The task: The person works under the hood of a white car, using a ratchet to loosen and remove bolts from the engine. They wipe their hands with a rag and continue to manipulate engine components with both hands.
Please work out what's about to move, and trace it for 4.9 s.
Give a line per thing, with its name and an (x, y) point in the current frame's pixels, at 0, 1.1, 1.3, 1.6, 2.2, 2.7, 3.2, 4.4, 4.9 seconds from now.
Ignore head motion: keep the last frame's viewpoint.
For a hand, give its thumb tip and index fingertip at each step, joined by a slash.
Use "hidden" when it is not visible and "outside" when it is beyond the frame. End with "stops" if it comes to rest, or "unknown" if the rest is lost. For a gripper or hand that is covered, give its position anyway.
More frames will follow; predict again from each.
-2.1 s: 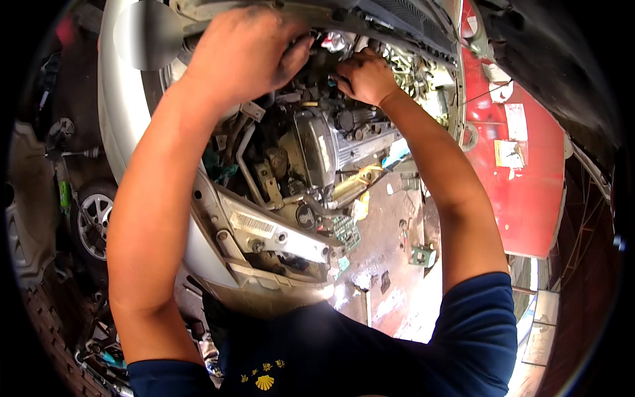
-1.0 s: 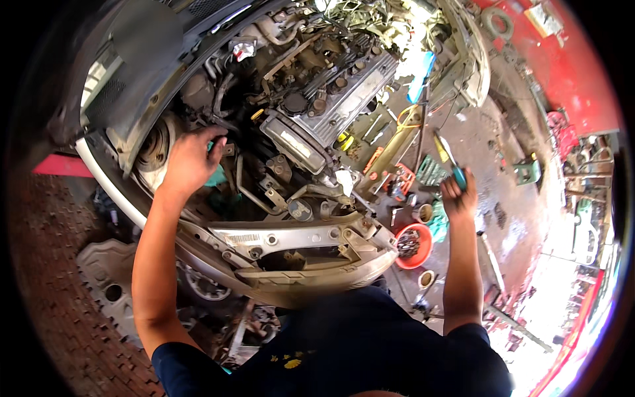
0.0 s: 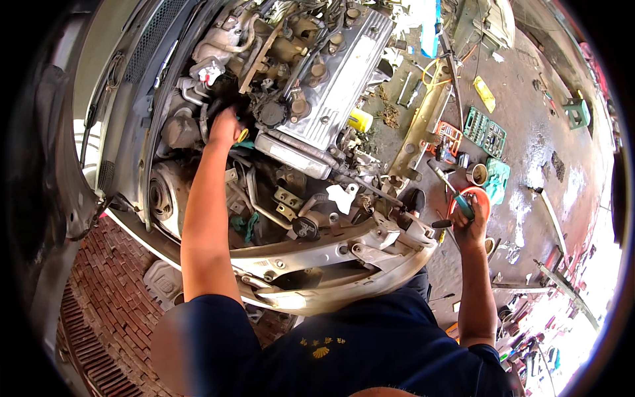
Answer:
ratchet wrench with teal grip: (453, 191) (441, 185) (414, 183) (370, 154) (292, 117) (332, 146) (326, 136) (319, 129) (338, 124)
teal rag: (245, 145) (224, 162) (242, 237) (249, 287) (251, 285) (257, 283) (259, 284) (264, 280) (264, 278)
left hand: (243, 121)/(243, 105) (212, 136)/(210, 126) (214, 215)/(210, 198) (232, 280)/(226, 265) (244, 277)/(238, 266) (248, 280)/(241, 270) (249, 283)/(244, 272) stops
right hand: (476, 197)/(467, 200) (456, 205)/(455, 197) (433, 198)/(435, 188) (374, 166)/(389, 152) (337, 151)/(327, 135) (331, 149)/(338, 127) (333, 147)/(326, 132) (325, 133)/(348, 117) (319, 128)/(333, 120)

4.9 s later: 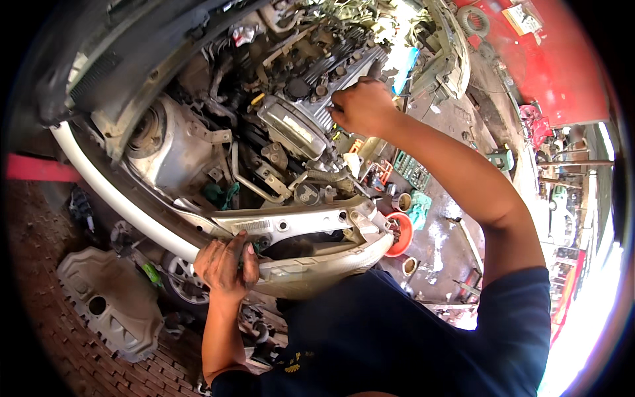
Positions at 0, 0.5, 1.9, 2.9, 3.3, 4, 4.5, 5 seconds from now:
ratchet wrench with teal grip: (362, 107) (400, 104) (214, 75) (224, 75) (222, 70) (234, 63) (237, 63) (232, 67)
teal rag: (249, 248) (283, 246) hidden hidden hidden hidden hidden hidden
left hand: (241, 248)/(240, 235) (297, 233)/(292, 210) (234, 90)/(214, 101) (240, 90)/(213, 102) (234, 86)/(213, 99) (242, 84)/(219, 95) (245, 82)/(224, 89) (240, 83)/(222, 87)
right hand: (336, 109)/(348, 107) (435, 114)/(421, 112) (255, 96)/(248, 91) (288, 72)/(278, 55) (284, 65)/(265, 52) (283, 66)/(268, 59) (282, 60)/(263, 62) (309, 50)/(299, 37)

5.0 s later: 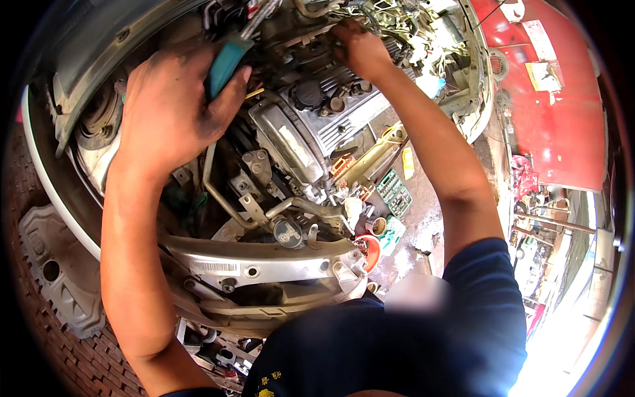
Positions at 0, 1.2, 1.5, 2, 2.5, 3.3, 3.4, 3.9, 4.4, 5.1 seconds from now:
ratchet wrench with teal grip: (238, 45) (233, 48) (233, 43) (233, 59) (227, 60) (223, 66) (221, 69) (226, 70) (233, 72) (288, 121)
left hand: (242, 72)/(215, 70) (239, 76)/(214, 75) (240, 74)/(216, 71) (241, 83)/(209, 85) (237, 84)/(202, 90) (232, 89)/(201, 97) (231, 89)/(200, 98) (237, 90)/(204, 98) (243, 93)/(206, 104) (291, 141)/(256, 141)
right hand: (338, 50)/(331, 31) (333, 53)/(321, 36) (330, 53)/(317, 39) (368, 36)/(359, 32) (353, 95)/(345, 83) (373, 84)/(375, 70) (392, 67)/(392, 58) (417, 47)/(408, 53) (395, 84)/(390, 80) (374, 71)/(372, 57)

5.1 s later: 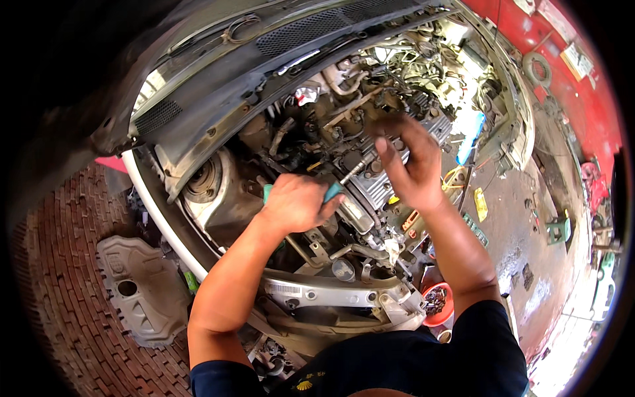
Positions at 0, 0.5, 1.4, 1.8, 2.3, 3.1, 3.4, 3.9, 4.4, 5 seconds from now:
ratchet wrench with teal grip: (340, 185) (344, 186) (349, 177) (253, 128) (198, 126) (202, 144) stops
teal rag: (268, 194) (271, 193) (265, 188) (184, 190) (193, 211) (207, 239) (211, 243) (213, 251) (270, 232) (262, 158)
left hand: (341, 200)/(317, 201) (343, 200)/(318, 203) (342, 195)/(316, 193) (261, 146)/(237, 164) (185, 130)/(173, 139) (220, 228)/(213, 230) (218, 231)/(212, 232) (221, 237)/(213, 238) (284, 222)/(281, 217) (278, 111)/(269, 102)
right hand: (372, 144)/(369, 134) (306, 103)/(304, 76) (432, 190)/(437, 166) (464, 258)/(467, 242) (475, 323)/(480, 315) (410, 311)/(417, 297) (403, 303)/(413, 290) (407, 308)/(415, 293) (403, 311)/(412, 294) (413, 302)/(419, 286)

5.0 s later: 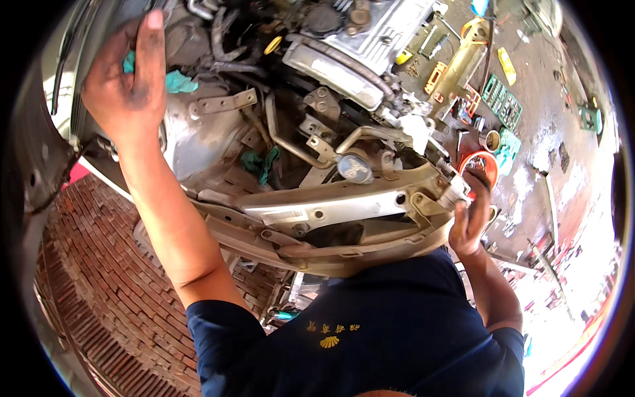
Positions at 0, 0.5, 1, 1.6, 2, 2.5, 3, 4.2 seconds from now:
teal rag: (171, 79) (130, 55) (286, 62) (291, 118) (294, 136) hidden hidden hidden
dark green rag: (260, 163) (273, 137) (320, 61) hidden hidden hidden hidden hidden
left hand: (151, 18)/(145, 17) (143, 12)/(137, 12) (316, 91)/(322, 42) (391, 203)/(371, 177) (388, 186)/(368, 166) (390, 193)/(368, 167) (379, 182)/(363, 167) (388, 189)/(368, 165)
right hand: (455, 202)/(461, 177) (270, 166)/(270, 158) (327, 76)/(290, 60) (248, 21)/(263, 18) (253, 6)/outside outside outside outside

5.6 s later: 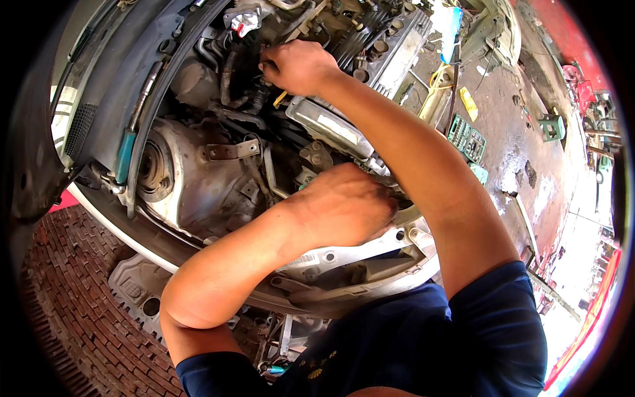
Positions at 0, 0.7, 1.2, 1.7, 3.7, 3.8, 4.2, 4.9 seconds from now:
right hand: (268, 70)/(269, 65) (256, 47)/(274, 38) (263, 56)/(286, 35) (326, 5)/(312, 22) (261, 33)/(275, 39) (261, 32)/(276, 38) (270, 35)/(280, 40) (276, 24)/(284, 12)

